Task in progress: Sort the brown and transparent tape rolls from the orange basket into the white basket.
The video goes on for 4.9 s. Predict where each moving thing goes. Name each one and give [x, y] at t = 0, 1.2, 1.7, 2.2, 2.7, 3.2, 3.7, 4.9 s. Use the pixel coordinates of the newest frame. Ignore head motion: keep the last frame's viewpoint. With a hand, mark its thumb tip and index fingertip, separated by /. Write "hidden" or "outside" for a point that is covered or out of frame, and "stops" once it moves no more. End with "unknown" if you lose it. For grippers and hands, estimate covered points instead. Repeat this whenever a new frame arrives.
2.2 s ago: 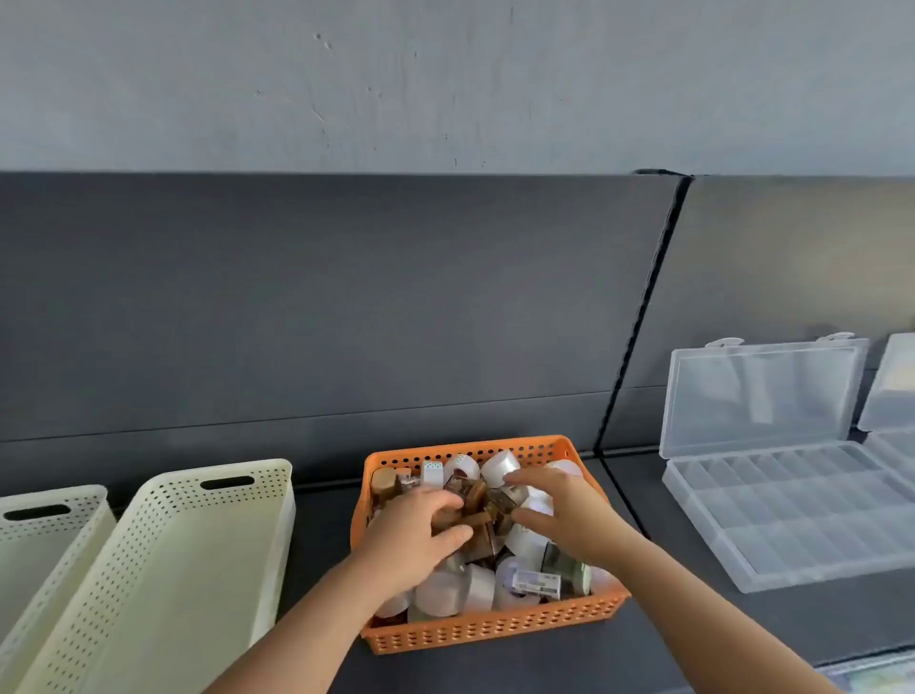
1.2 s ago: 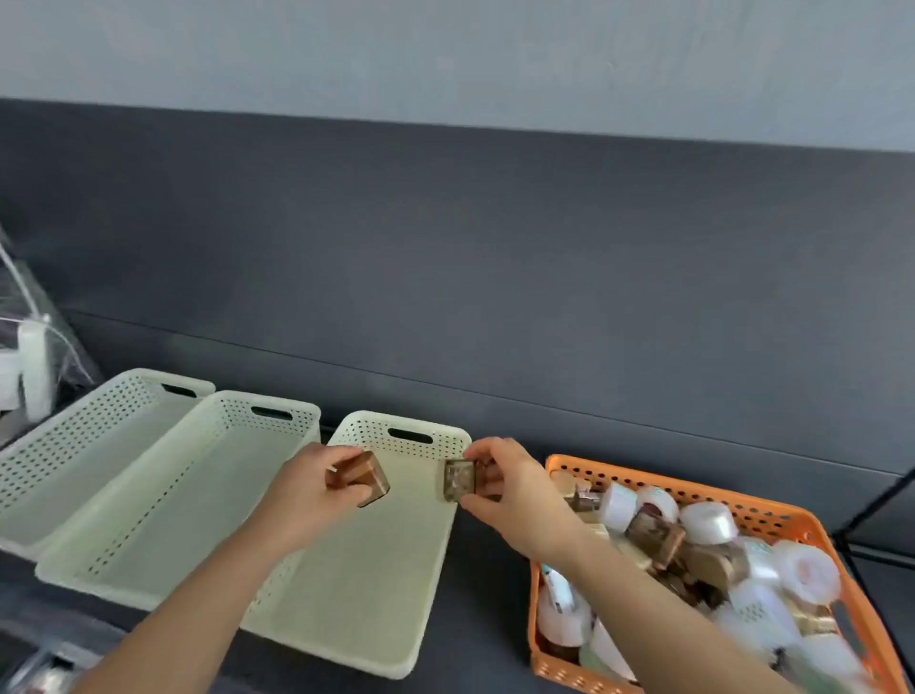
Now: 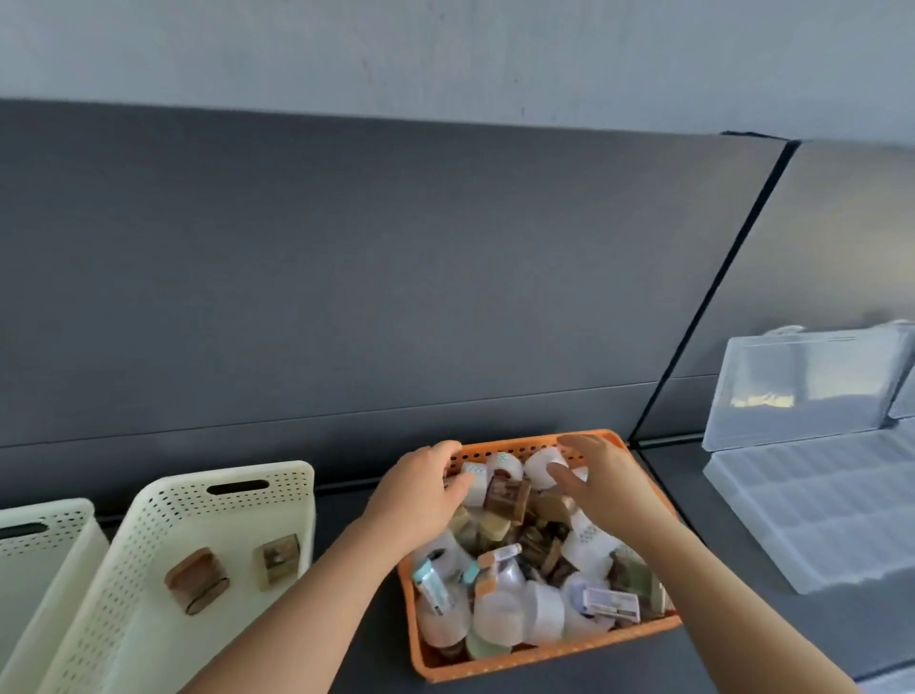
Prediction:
clear tape roll: [469, 484] [449, 465] outside outside outside outside stops
clear tape roll: [505, 468] [483, 458] outside outside outside outside stops
clear tape roll: [545, 467] [532, 455] [203, 528] [37, 574] [20, 582] [42, 579] stops
brown pencil sharpener: hidden hidden hidden hidden hidden hidden [547, 503] [528, 475]
left hand: [472, 467]/[463, 435] [483, 458]/[468, 443] outside outside outside [243, 555]/[267, 536] [530, 497]/[513, 467] [471, 501]/[463, 475]
right hand: [550, 465]/[557, 437] [533, 466]/[531, 443] [179, 561]/[195, 525] outside/[27, 564] outside/[11, 564] [335, 567]/[351, 532] [568, 504]/[565, 478] [531, 488]/[518, 470]

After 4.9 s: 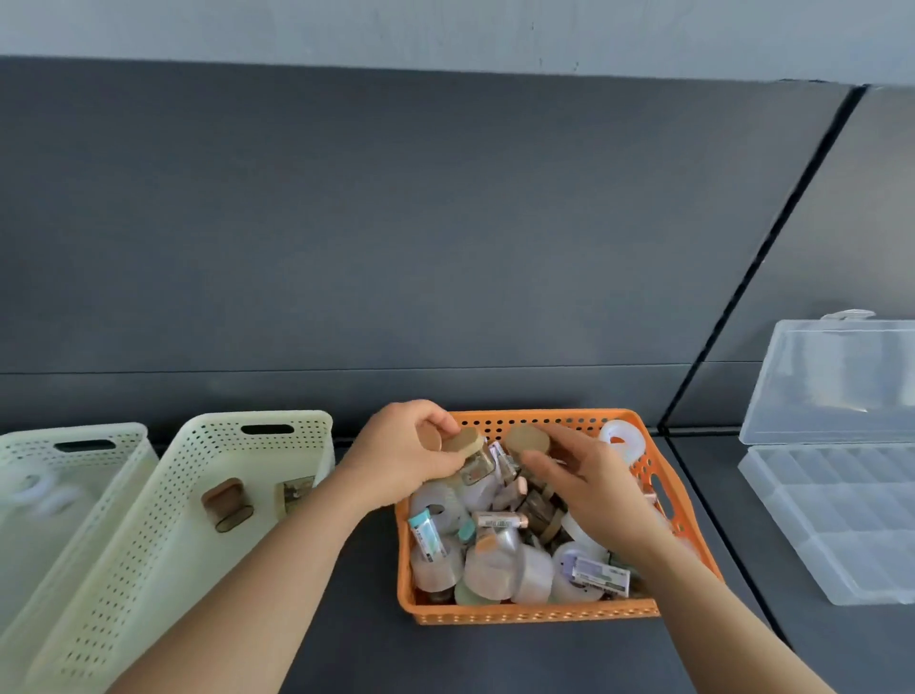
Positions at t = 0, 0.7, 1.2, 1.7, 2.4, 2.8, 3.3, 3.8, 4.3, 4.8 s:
olive-brown pencil sharpener: [463, 444] [235, 556] [225, 557] [216, 558] stops
brown pencil sharpener: [526, 441] [266, 524] [282, 540] stops
clear tape roll: hidden hidden hidden hidden [583, 464] [565, 466] [525, 476] [20, 585] outside outside
clear tape roll: hidden hidden hidden hidden [594, 501] [594, 501] [558, 476] [99, 531] [8, 564] [20, 578]
clear tape roll: [620, 441] [620, 441] [620, 441] [620, 441] [634, 439] [639, 470] [614, 465] [289, 497] [65, 519] [53, 506]
left hand: [464, 459]/[460, 434] [221, 562]/[211, 546] [214, 506]/[229, 480] [500, 469]/[508, 446] [592, 467]/[578, 454] [608, 499]/[600, 443] [579, 497]/[557, 448] [123, 562]/[75, 521] outside/[8, 539] outside/[11, 513]
right hand: [525, 452]/[514, 435] [233, 524]/[259, 498] [282, 512]/[290, 478] [576, 483]/[571, 452] [630, 454]/[626, 411] [637, 487]/[633, 438] [614, 482]/[612, 429] [279, 519]/[278, 455] [29, 542]/[51, 488] [14, 528]/[34, 474]

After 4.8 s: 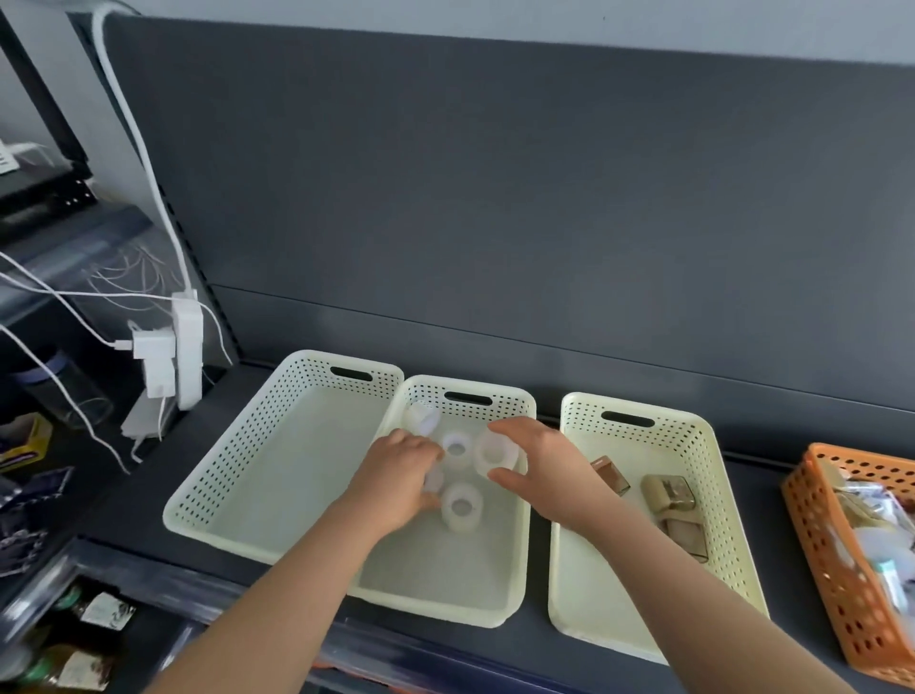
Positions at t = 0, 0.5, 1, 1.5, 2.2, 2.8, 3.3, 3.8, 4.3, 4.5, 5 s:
clear tape roll: [432, 479] [421, 487] [411, 494] stops
clear tape roll: [496, 452] [496, 476] [496, 476] [496, 476] [496, 476] [496, 476] [496, 476] [496, 476] hidden hidden hidden
clear tape roll: hidden hidden hidden outside [895, 557] [843, 504] [685, 491] [530, 478] [424, 469] [422, 465] [416, 455]
clear tape roll: hidden hidden hidden hidden outside outside [786, 501] [452, 516] [445, 543] stops
clear tape roll: outside outside outside outside outside outside [885, 529] [577, 463] [493, 446] [491, 456] [487, 457]
left hand: [442, 488]/[444, 447] [456, 466]/[451, 444] [850, 548]/[841, 518] outside outside outside/[896, 528] [781, 482]/[762, 480] [456, 497]/[445, 499] [448, 446]/[430, 448] [444, 438]/[433, 447] [622, 456]/[623, 445]
right hand: [491, 467]/[487, 421] [496, 467]/[501, 428] [886, 565]/[884, 510] outside outside outside [893, 547]/[912, 507] [575, 478]/[577, 431] [486, 457]/[487, 411] [486, 460]/[486, 421] [689, 501]/[683, 457]

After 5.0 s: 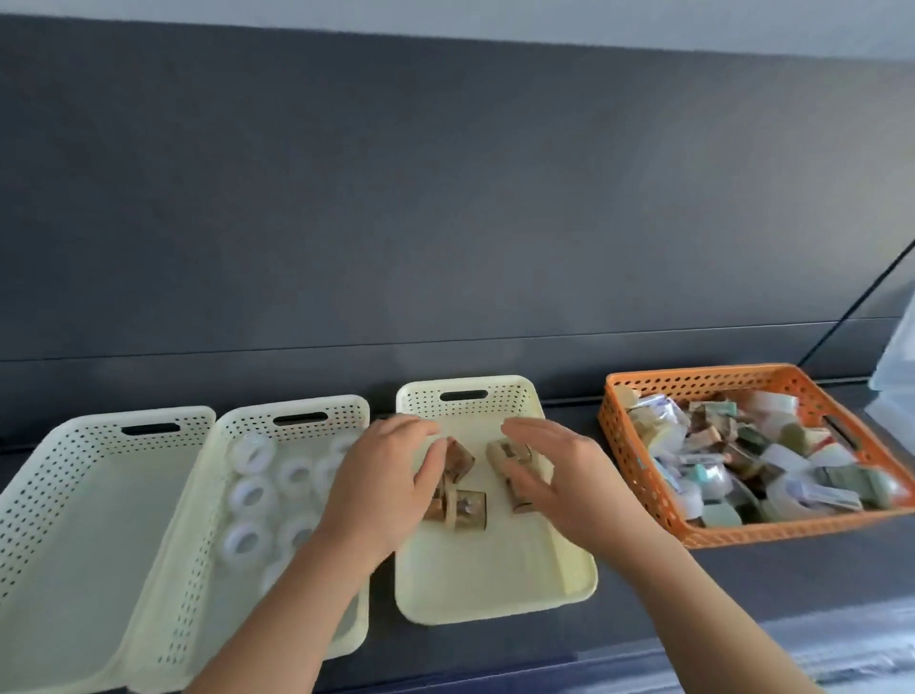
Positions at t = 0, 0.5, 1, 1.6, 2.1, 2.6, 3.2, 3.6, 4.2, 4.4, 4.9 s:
tan pencil sharpener: hidden [664, 425] [667, 428] [606, 398] hidden hidden [562, 427] [507, 473] [426, 540] stops
brown pencil sharpener: hidden hidden hidden hidden hidden [711, 424] [602, 419] [495, 538] [482, 542] stops
tan pencil sharpener: hidden hidden hidden [627, 418] [732, 382] [771, 402] [690, 397] [547, 478] [537, 535] stops
small teal eraser: [668, 476] [668, 476] [668, 476] [668, 476] [668, 476] [668, 476] [668, 476] [668, 476] [668, 476] [668, 476] [684, 465]
left hand: [440, 437]/[443, 425] [681, 432]/[669, 401] [683, 433]/[677, 392] [631, 398]/[623, 383] [712, 381]/[702, 388] [729, 433]/[694, 413] [628, 433]/[600, 397] [516, 554]/[496, 503] [575, 442]/[572, 435] [674, 442]/[664, 424] [693, 461]/[692, 441]
right hand: [503, 460]/[496, 421] [740, 436]/[720, 412] [707, 419]/[683, 396] [629, 429]/[607, 406] [730, 398]/[719, 359] [768, 415]/[758, 378] [693, 414]/[700, 373] [562, 487]/[540, 443] [645, 457]/[625, 427] [724, 441]/[702, 418] [730, 447]/[709, 446]

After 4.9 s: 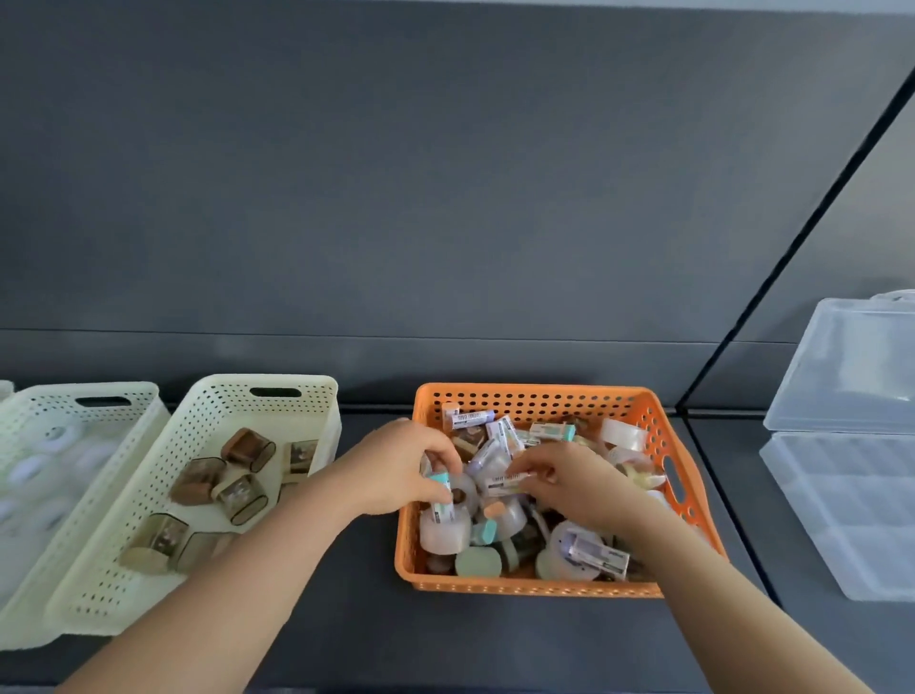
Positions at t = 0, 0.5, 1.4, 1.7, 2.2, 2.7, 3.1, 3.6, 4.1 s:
small teal eraser: [442, 495] [443, 476] [445, 443] [397, 441] outside outside outside hidden hidden
small purple eraser: hidden [498, 447] [478, 434] [439, 423] outside outside outside outside hidden
small orange eraser: [503, 485] [565, 444] [540, 439] [542, 392] [144, 445] outside outside outside hidden
left hand: [455, 492]/[465, 469] [502, 459]/[482, 450] [472, 438]/[474, 424] [425, 426]/[433, 419] outside outside outside outside outside
right hand: [522, 480]/[506, 475] [577, 419]/[554, 412] [523, 461]/[524, 439] [512, 398]/[510, 379] [103, 458]/[98, 439] outside outside outside outside

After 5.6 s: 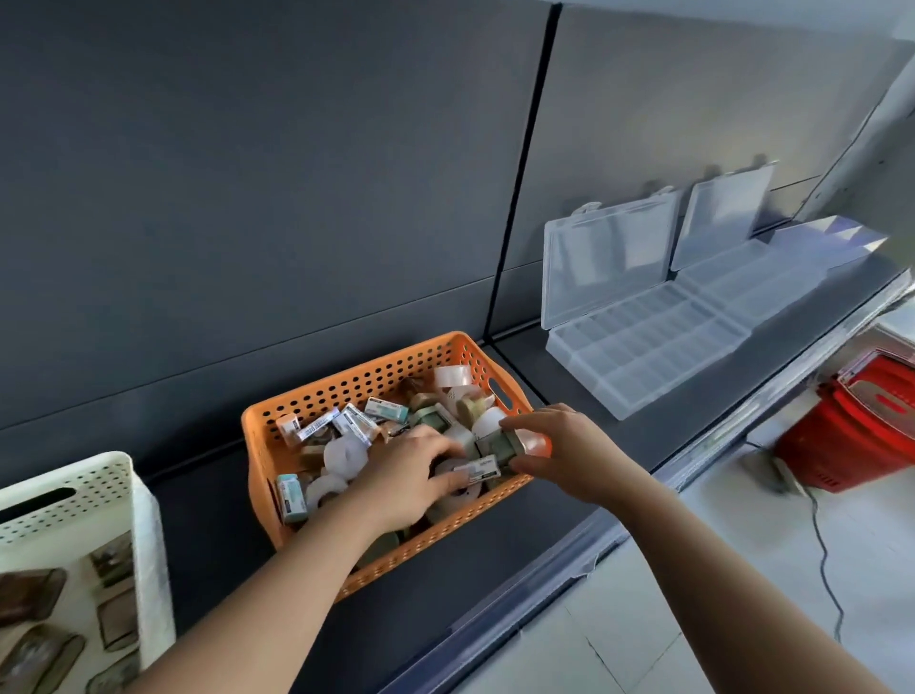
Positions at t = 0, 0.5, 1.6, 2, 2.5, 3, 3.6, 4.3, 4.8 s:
purple eraser with label: [478, 469] [411, 408] hidden hidden hidden hidden hidden hidden hidden
clear tape roll: hidden [431, 445] [449, 430] [427, 420] [7, 633] outside outside outside hidden
clear tape roll: hidden hidden [469, 440] [457, 429] [92, 540] outside outside outside hidden
clear tape roll: hidden hidden [497, 376] [493, 370] [246, 471] outside outside outside hidden
left hand: [472, 469]/[466, 444] [420, 414]/[409, 423] [478, 443]/[462, 411] [457, 423]/[435, 415] [88, 540]/[63, 553] outside outside outside [399, 444]/[378, 437]
right hand: [511, 459]/[499, 421] [458, 412]/[441, 382] [488, 394]/[462, 366] [480, 389]/[464, 363] [257, 479]/[239, 446] outside outside [88, 592]/[107, 519] [455, 427]/[442, 396]

